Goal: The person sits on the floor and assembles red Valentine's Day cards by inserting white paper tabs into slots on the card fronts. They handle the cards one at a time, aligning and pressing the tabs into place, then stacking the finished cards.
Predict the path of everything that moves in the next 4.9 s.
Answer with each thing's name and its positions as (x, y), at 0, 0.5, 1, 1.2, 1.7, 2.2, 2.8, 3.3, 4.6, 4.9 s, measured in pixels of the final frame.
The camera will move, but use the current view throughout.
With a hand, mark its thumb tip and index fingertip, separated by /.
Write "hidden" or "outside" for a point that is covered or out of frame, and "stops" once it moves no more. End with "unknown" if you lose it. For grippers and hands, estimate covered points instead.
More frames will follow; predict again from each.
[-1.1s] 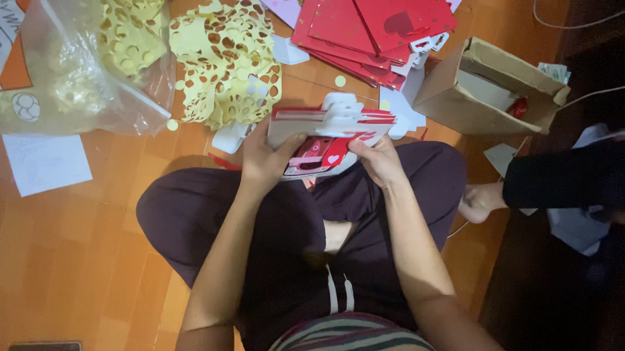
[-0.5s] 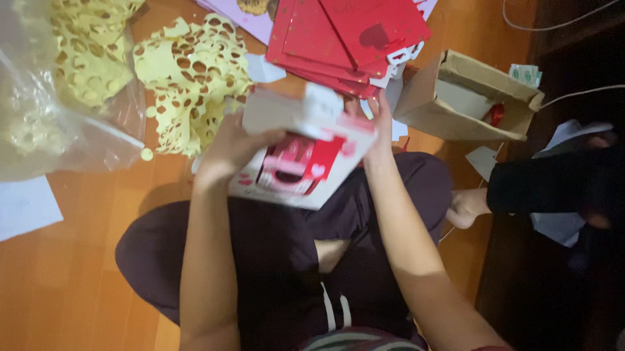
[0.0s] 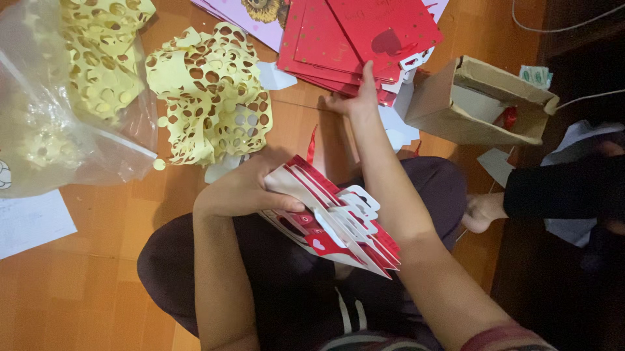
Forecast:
stack of white and red printed Valentine cards: (330, 216) (330, 200) (334, 193) (336, 199) (336, 205) (340, 206) (334, 152) (330, 148) (330, 184) (335, 184)
stack of red gold-dotted Valentine cards: (353, 41) (355, 36) (374, 38) (382, 40) (361, 44) (370, 40) (391, 45) (352, 82) (345, 146) (348, 152)
left hand: (300, 212)/(305, 182) (297, 196)/(299, 162) (299, 187)/(301, 166) (304, 193)/(308, 160) (302, 198)/(307, 168) (308, 198)/(312, 167) (296, 154)/(299, 137) (307, 147)/(302, 131) (322, 194)/(266, 145) (321, 193)/(285, 156)
right hand: (372, 56)/(344, 70) (377, 61)/(346, 66) (393, 73)/(386, 69) (397, 76)/(386, 72) (374, 80)/(354, 81) (385, 70)/(368, 75) (430, 90)/(433, 71) (391, 126)/(385, 118) (428, 163)/(402, 127) (432, 166)/(409, 128)

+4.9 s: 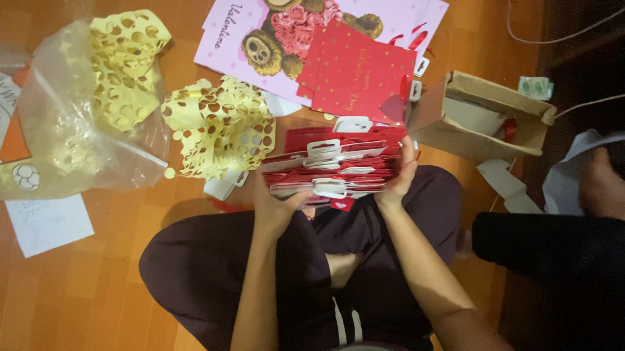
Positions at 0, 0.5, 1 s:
left hand: (314, 194)/(280, 159) (317, 207)/(266, 144) (317, 197)/(267, 138)
right hand: (418, 167)/(397, 132) (432, 163)/(389, 126) (406, 179)/(378, 132)

